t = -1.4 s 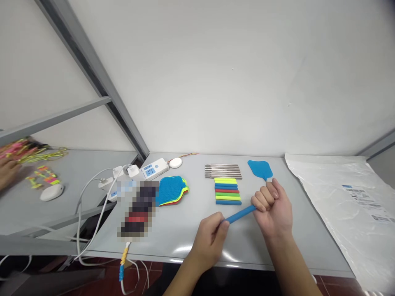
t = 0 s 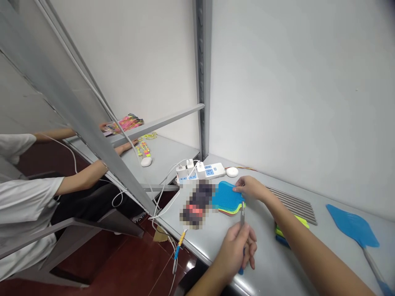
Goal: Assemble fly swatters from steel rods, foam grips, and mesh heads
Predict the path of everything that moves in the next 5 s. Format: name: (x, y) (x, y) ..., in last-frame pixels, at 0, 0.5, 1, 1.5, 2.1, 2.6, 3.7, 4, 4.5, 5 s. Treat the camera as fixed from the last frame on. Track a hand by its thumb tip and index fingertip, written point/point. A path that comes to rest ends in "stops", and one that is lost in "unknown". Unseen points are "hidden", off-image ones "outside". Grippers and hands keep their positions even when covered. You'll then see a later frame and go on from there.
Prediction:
steel rod with blue foam grip: (243, 230) (248, 231) (294, 240) (325, 253) (325, 262) (324, 271) (320, 280) (329, 289) (320, 284) (322, 288)
blue mesh swatter head: (228, 197) (261, 177) (339, 200) (391, 217) outside (379, 220) (374, 229) (393, 239) (394, 237) (378, 237)
left hand: (247, 223)/(253, 238) (251, 222)/(261, 237) (300, 240)/(306, 254) (332, 255)/(338, 271) (329, 260)/(333, 279) (326, 257)/(338, 291) (325, 257)/(325, 289) (337, 265)/(333, 294) (334, 261)/(327, 287) (327, 263)/outside
right hand: (234, 190)/(237, 188) (275, 179)/(273, 182) (353, 220)/(350, 220) outside outside outside/(383, 228) (380, 246)/(359, 234) (368, 247)/(393, 278) (363, 243)/(383, 271) (363, 243)/(374, 273)

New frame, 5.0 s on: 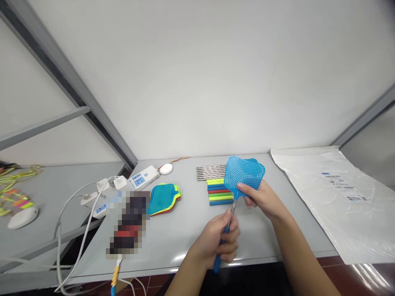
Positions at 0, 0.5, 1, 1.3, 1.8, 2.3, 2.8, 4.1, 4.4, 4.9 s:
steel rod with blue foam grip: (227, 229) (226, 208) (219, 213) (224, 218) (227, 209) (229, 204) (237, 203) (233, 184) (233, 188) (228, 187)
blue mesh swatter head: (244, 175) (189, 166) (162, 182) (127, 175) (129, 172) (119, 168) (108, 167) (136, 130) (136, 132) (137, 133)
left hand: (228, 209)/(233, 230) (213, 196)/(226, 193) (185, 194)/(197, 202) (152, 183)/(164, 188) (185, 189)/(195, 196) (196, 189)/(207, 194) (206, 187)/(218, 191) (197, 164)/(209, 167) (200, 167)/(210, 169) (198, 168)/(207, 171)
right hand: (239, 184)/(248, 198) (225, 213)/(221, 209) (222, 219)/(216, 217) (236, 225)/(231, 224) (239, 216)/(233, 214) (239, 211)/(245, 217) (253, 210)/(257, 214) (284, 209)/(279, 207) (282, 211)/(278, 211) (283, 208)/(283, 219)

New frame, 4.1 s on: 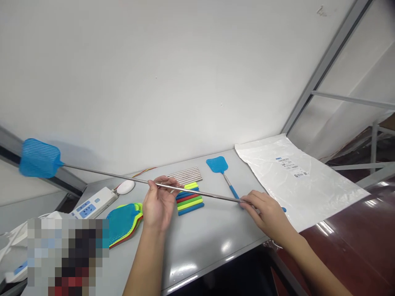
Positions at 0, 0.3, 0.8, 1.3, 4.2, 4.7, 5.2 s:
steel rod with blue foam grip: (194, 192) (195, 196) (189, 197) (189, 198) (237, 208) (236, 205) (233, 206)
blue mesh swatter head: (40, 159) (39, 161) (38, 163) (41, 164) (103, 192) (134, 185) (159, 184)
left hand: (152, 179)/(167, 180) (155, 183)/(169, 182) (152, 185)/(165, 184) (150, 185)/(163, 185) (126, 194)/(144, 187) (135, 192)/(147, 181) (167, 191)/(181, 185)
right hand: (244, 204)/(241, 203) (243, 207)/(240, 208) (243, 204)/(245, 215) (239, 211)/(239, 213) unknown

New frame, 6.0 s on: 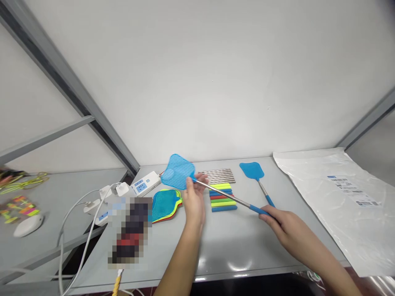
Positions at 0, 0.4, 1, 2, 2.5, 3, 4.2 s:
steel rod with blue foam grip: (248, 206) (250, 206) (269, 194) (271, 195) (266, 197) stops
blue mesh swatter head: (178, 172) (210, 174) (252, 167) stops
second blue mesh swatter head: (164, 205) (164, 205) (164, 205) (164, 205) (164, 205) (167, 204) (200, 217)
left hand: (189, 178)/(199, 176) (226, 187)/(236, 185) (252, 211)/(259, 210) (246, 207)/(250, 211) (245, 206)/(248, 212) (179, 211)/(176, 199) (196, 230)/(201, 227)
right hand: (262, 216)/(260, 222) (256, 213)/(257, 224) (274, 192)/(273, 198) (277, 221)/(274, 197) (277, 218)/(274, 200) (263, 224)/(261, 213) (222, 177)/(221, 179)

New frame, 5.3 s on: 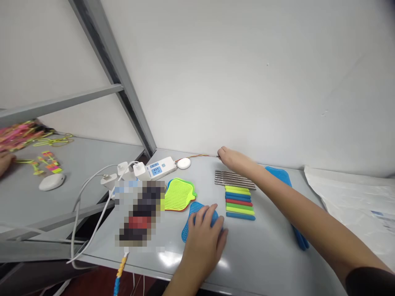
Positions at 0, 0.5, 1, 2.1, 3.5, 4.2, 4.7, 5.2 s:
second blue mesh swatter head: (199, 221) (204, 231) stops
steel rod: (221, 157) (295, 224) (358, 252) outside (295, 251) (282, 233) (272, 228) (222, 221)
blue foam grip: (241, 216) (241, 217) (252, 233) (273, 250) hidden (265, 243) (257, 242) (248, 241)
left hand: (223, 229)/(226, 221) (231, 222)/(231, 219) (252, 244)/(254, 245) (290, 257)/(286, 256) (276, 257)/(286, 253) (279, 243)/(285, 236) (271, 254)/(264, 224) (211, 211)/(228, 229)
right hand: (222, 157)/(221, 158) (260, 212)/(263, 215) (337, 239)/(336, 259) outside (300, 238)/(297, 261) (279, 243)/(270, 232) (273, 242)/(265, 239) (250, 256)/(257, 269)

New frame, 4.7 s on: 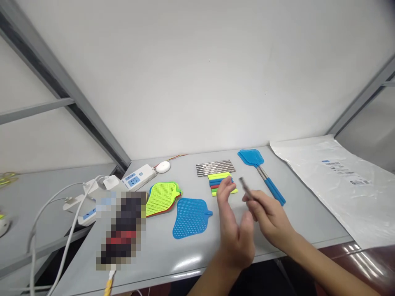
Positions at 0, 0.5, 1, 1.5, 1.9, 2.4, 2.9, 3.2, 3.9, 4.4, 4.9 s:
second blue mesh swatter head: (191, 217) (191, 217) (191, 217) (191, 217) (191, 217) (191, 217) (202, 233) (202, 229) (238, 178) (261, 138) (266, 141)
steel rod: (247, 191) (200, 198) (211, 223) (167, 223) (159, 222) (156, 219) (144, 233) (148, 232) (194, 200) (237, 174) (248, 181)
blue foam grip: (243, 212) (235, 215) (248, 240) (210, 233) (200, 233) (197, 232) (174, 272) (175, 267) (208, 235) hidden hidden
left hand: (248, 210)/(237, 188) (185, 187)/(203, 198) (202, 220)/(227, 236) (145, 212)/(168, 219) (141, 212)/(162, 219) (135, 210)/(154, 220) (131, 212)/(155, 225) (136, 218)/(160, 228) (189, 193)/(204, 207) (241, 176)/(243, 186) (252, 185)/(252, 193)
right hand: (250, 202)/(243, 203) (234, 222)/(243, 231) (244, 247)/(243, 253) (217, 247)/(230, 255) (203, 244)/(221, 249) (206, 245)/(212, 243) (214, 239)/(223, 236) (204, 250)/(203, 215) (236, 174)/(239, 179) (267, 134)/(260, 138) (268, 138)/(264, 143)

